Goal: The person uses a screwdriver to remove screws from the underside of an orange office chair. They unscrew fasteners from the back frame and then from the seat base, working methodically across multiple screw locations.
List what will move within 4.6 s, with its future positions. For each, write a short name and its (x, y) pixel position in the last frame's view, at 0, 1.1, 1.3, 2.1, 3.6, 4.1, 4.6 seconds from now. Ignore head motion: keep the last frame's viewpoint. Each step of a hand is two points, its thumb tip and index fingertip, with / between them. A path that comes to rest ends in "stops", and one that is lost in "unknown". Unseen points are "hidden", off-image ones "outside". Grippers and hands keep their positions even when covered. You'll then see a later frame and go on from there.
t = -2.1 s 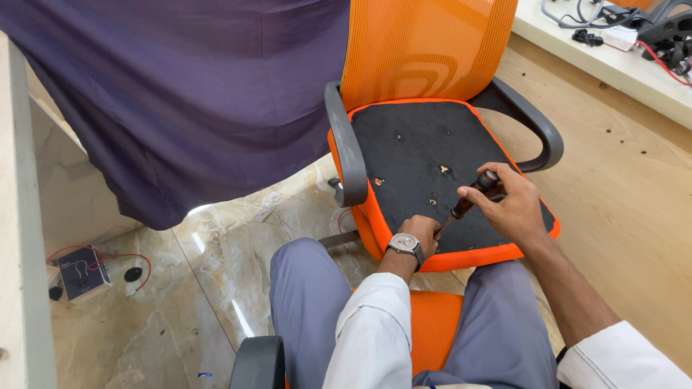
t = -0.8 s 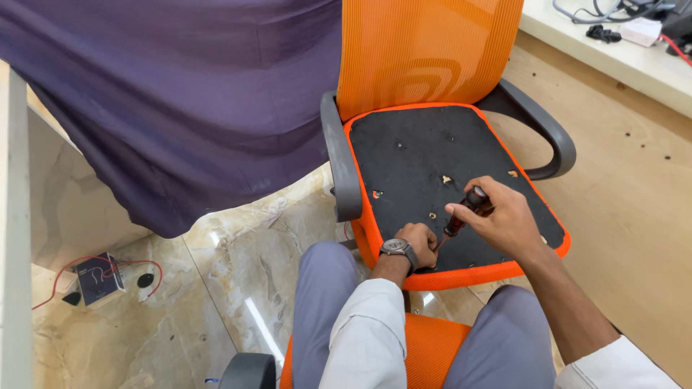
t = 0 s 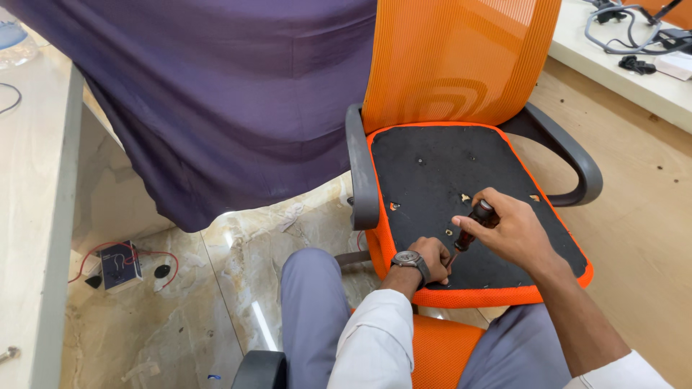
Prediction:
screwdriver with dark red and black handle: (468, 232) (476, 237) (478, 236) (493, 240) (488, 248) (483, 249) (484, 258)
left hand: (446, 279)/(442, 275) (452, 271)/(453, 269) (452, 280)/(451, 272) (432, 315)/(453, 277) (466, 291)/(465, 283) (469, 288)/(470, 280) (462, 299)/(458, 290)
right hand: (456, 223)/(478, 210) (464, 227)/(485, 216) (467, 225)/(491, 213) (489, 224)/(513, 212) (496, 237)/(497, 209) (496, 243)/(494, 207) (495, 255)/(494, 224)

